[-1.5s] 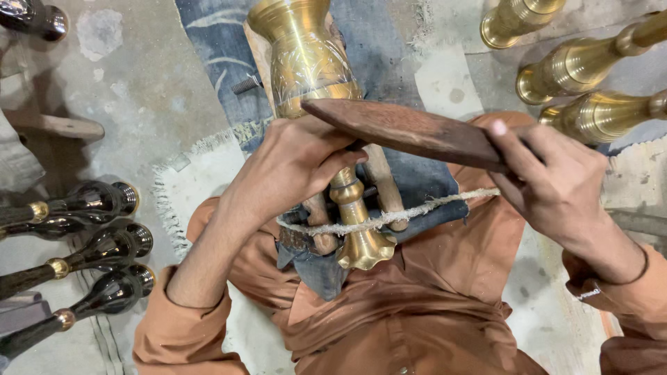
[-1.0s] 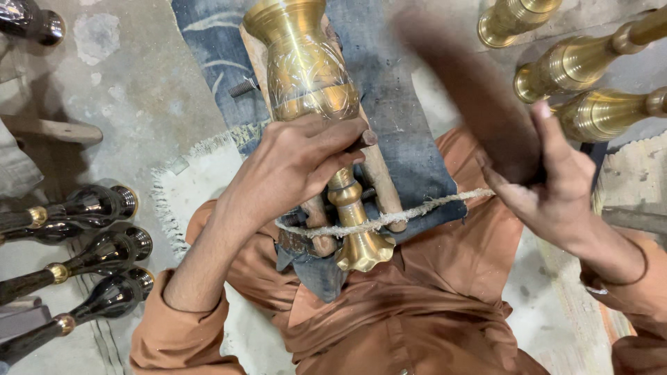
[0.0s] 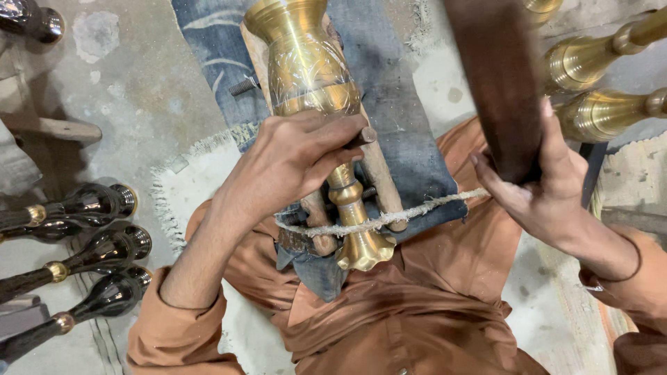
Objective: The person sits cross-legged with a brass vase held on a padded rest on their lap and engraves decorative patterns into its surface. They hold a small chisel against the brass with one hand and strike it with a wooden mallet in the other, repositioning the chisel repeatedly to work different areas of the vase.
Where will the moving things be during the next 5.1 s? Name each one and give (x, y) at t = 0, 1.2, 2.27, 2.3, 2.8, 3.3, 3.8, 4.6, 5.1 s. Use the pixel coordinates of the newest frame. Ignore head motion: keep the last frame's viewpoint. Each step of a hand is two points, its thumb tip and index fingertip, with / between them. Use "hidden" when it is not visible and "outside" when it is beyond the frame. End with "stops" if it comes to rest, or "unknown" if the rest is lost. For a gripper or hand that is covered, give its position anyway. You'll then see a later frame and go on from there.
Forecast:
wooden mallet: (500, 83) (442, 116) (487, 143) (487, 144) (477, 131) (491, 92) (450, 99) (397, 110) (417, 62)
small metal chisel: (360, 138) (355, 137) (238, 8) (240, 7) (233, 73) (319, 124) (348, 129) (329, 135) (319, 139)
left hand: (352, 156)/(356, 127) (353, 153)/(357, 128) (264, 9)/outside (265, 9)/outside (258, 83)/(241, 62) (338, 139)/(326, 102) (355, 145)/(357, 113) (351, 144)/(353, 126) (341, 138)/(313, 120)
right hand: (485, 158)/(551, 94) (501, 155)/(538, 102) (476, 210)/(498, 175) (477, 209)/(498, 175) (473, 207)/(484, 187) (497, 178)/(518, 125) (523, 151)/(518, 84) (525, 95)/(462, 43) (536, 60)/(495, 6)

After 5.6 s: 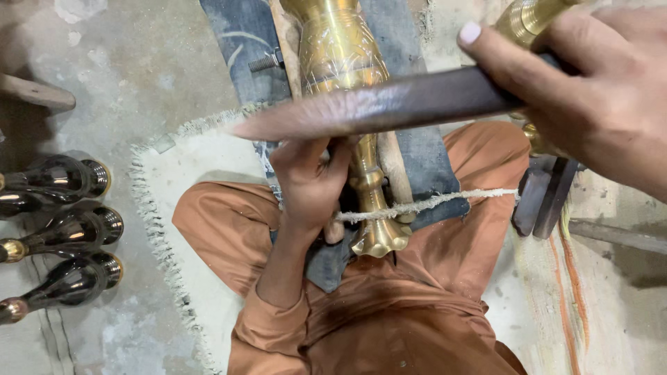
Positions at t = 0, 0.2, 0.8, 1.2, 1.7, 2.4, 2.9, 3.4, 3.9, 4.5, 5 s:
wooden mallet: (401, 102) (417, 99) (465, 158) (455, 90) (590, 44) (320, 111) (414, 112) (424, 70) (335, 40) (417, 101) (505, 71)
small metal chisel: hidden hidden hidden (341, 122) (343, 121) hidden hidden (317, 145) (319, 142) (345, 125) (370, 110)
left hand: (350, 136)/(346, 123) (365, 130)/(361, 109) (391, 135)/(406, 132) (361, 134)/(347, 95) (358, 131)/(347, 105) (344, 142)/(332, 142) (341, 146)/(334, 143) (344, 141)/(317, 128) (343, 138)/(320, 129) (359, 131)/(359, 117) (371, 124)/(365, 97)
right hand: (517, 89)/(478, 28) (539, 127)/(514, 65) (496, 178)/(528, 143) (512, 131)/(525, 79) (546, 88)/(536, 34) (497, 91)/(433, 35) (525, 97)/(467, 39) (548, 66)/(514, 13) (512, 69)/(509, 14) (530, 109)/(522, 24) (510, 128)/(549, 50)

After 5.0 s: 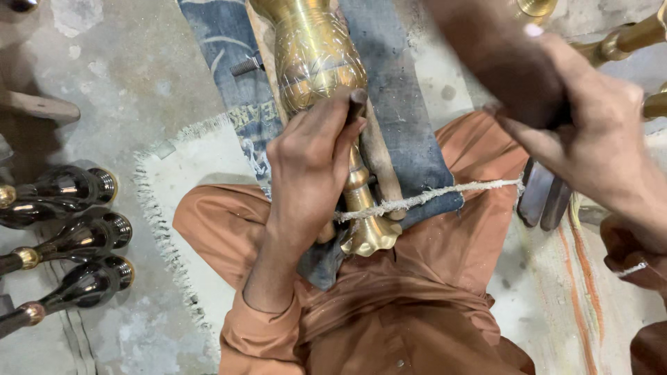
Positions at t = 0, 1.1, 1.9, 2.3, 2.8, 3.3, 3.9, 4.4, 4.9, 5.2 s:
wooden mallet: (495, 57) (471, 133) (478, 122) (456, 118) (438, 81) (482, 58) (573, 60) (448, 133) (524, 122) (453, 151)
small metal chisel: (355, 106) (406, 124) outside (247, 12) (353, 109) (358, 111) (374, 114) (378, 126) (382, 138) (380, 130)
left hand: (358, 120)/(349, 93) (367, 118)/(406, 122) (270, 2)/outside (275, 37)/(260, 30) (362, 130)/(357, 92) (363, 129)/(362, 92) (374, 134)/(379, 97) (377, 147)/(397, 134) (377, 150)/(395, 124) (359, 149)/(376, 146)
right hand: (505, 117)/(539, 33) (466, 167)/(505, 133) (462, 180)/(491, 141) (458, 178)/(481, 140) (473, 138)/(497, 90) (517, 117)/(560, 43) (518, 132)/(571, 62) (507, 154)/(523, 121) (501, 153)/(585, 103) (516, 155)/(543, 122)

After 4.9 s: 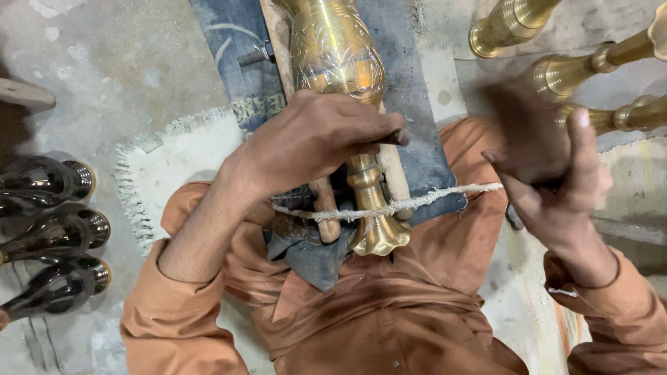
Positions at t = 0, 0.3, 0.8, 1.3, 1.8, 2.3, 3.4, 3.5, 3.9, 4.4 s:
wooden mallet: (524, 127) (451, 153) (451, 83) (483, 110) (468, 45) (322, 32) (580, 33) (461, 34) (285, 41) (372, 93)
small metal chisel: (390, 136) (388, 129) (386, 117) (381, 127) (343, 123) (313, 127) (338, 118) (338, 121) (311, 134) hidden
left hand: (383, 149)/(403, 123) (362, 148)/(379, 146) (379, 137)/(392, 98) (379, 140)/(395, 115) (351, 132)/(348, 115) (341, 129)/(331, 121) (354, 135)/(345, 105) (354, 136)/(344, 114) (338, 134)/(328, 129) (335, 138)/(318, 127)
right hand: (499, 157)/(586, 110) (509, 159)/(541, 128) (492, 130)/(520, 79) (539, 136)/(596, 82) (551, 94)/(515, 46) (498, 65)/(457, 17) (531, 73)/(511, 12) (520, 72)/(497, 11) (452, 52)/(424, 10) (447, 69)/(379, 23)

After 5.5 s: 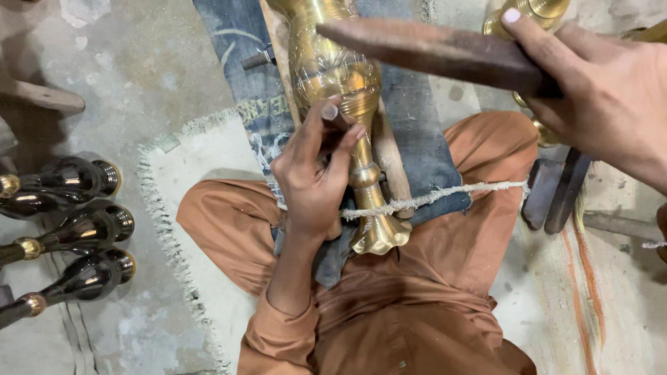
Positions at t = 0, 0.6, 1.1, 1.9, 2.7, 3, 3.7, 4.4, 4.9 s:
wooden mallet: (443, 54) (515, 43) (466, 93) (517, 104) (515, 143) (504, 146) (489, 149) (492, 130) (472, 120)
small metal chisel: (335, 117) (349, 118) (400, 117) (401, 130) hidden hidden hidden (330, 237) (321, 125)
left hand: (356, 128)/(333, 93) (365, 130)/(348, 101) (375, 132)/(405, 97) (367, 140)/(403, 110) (360, 247)/(378, 219) (375, 234)/(381, 218) (373, 235)/(386, 201) (343, 240)/(341, 216) (337, 138)/(328, 115)
right hand: (528, 93)/(512, 24) (505, 89)/(516, 2) (508, 128)/(539, 71) (519, 144)/(554, 92) (485, 194)/(521, 160) (477, 197)/(503, 164) (469, 197)/(495, 162) (472, 194)/(505, 155) (516, 180)/(540, 124)

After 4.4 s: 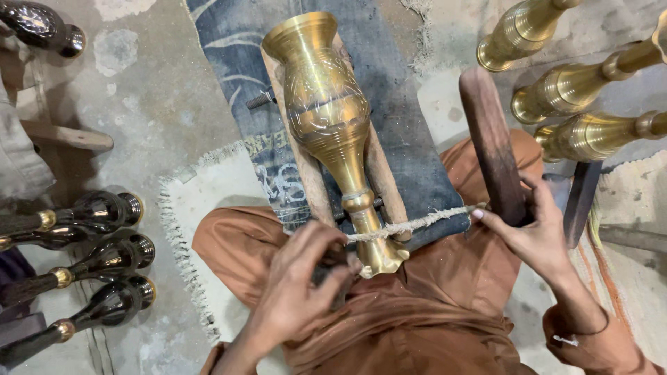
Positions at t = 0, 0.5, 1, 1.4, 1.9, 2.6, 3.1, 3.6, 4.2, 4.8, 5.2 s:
wooden mallet: (494, 148) (471, 141) (439, 122) (433, 103) (349, 68) (334, 65) (323, 72) (390, 98) (387, 71) (364, 107) (361, 86)
small metal chisel: (336, 260) (321, 156) (337, 156) (313, 151) (225, 62) (230, 60) (232, 57) (328, 146) (335, 148) (325, 153) (322, 155)
engraved brass vase: (327, 112) (327, 112) (327, 112) (327, 112) (319, 120) (319, 122) (320, 127) (327, 114) stops
left hand: (349, 263)/(346, 239) (337, 166)/(327, 145) (358, 158)/(341, 141) (335, 147)/(321, 135) (231, 55)/(216, 54) (236, 54)/(226, 50) (239, 50)/(227, 47) (352, 155)/(333, 136) (354, 155)/(337, 136) (343, 157)/(327, 150) (342, 157)/(323, 146)
right hand: (479, 212)/(510, 171) (521, 197)/(538, 141) (518, 164)/(508, 114) (506, 148)/(509, 71) (357, 130)/(349, 76) (352, 131)/(351, 88) (355, 135)/(352, 70) (454, 157)/(449, 89) (495, 118)/(481, 49) (493, 114)/(451, 73) (491, 112)/(464, 61)

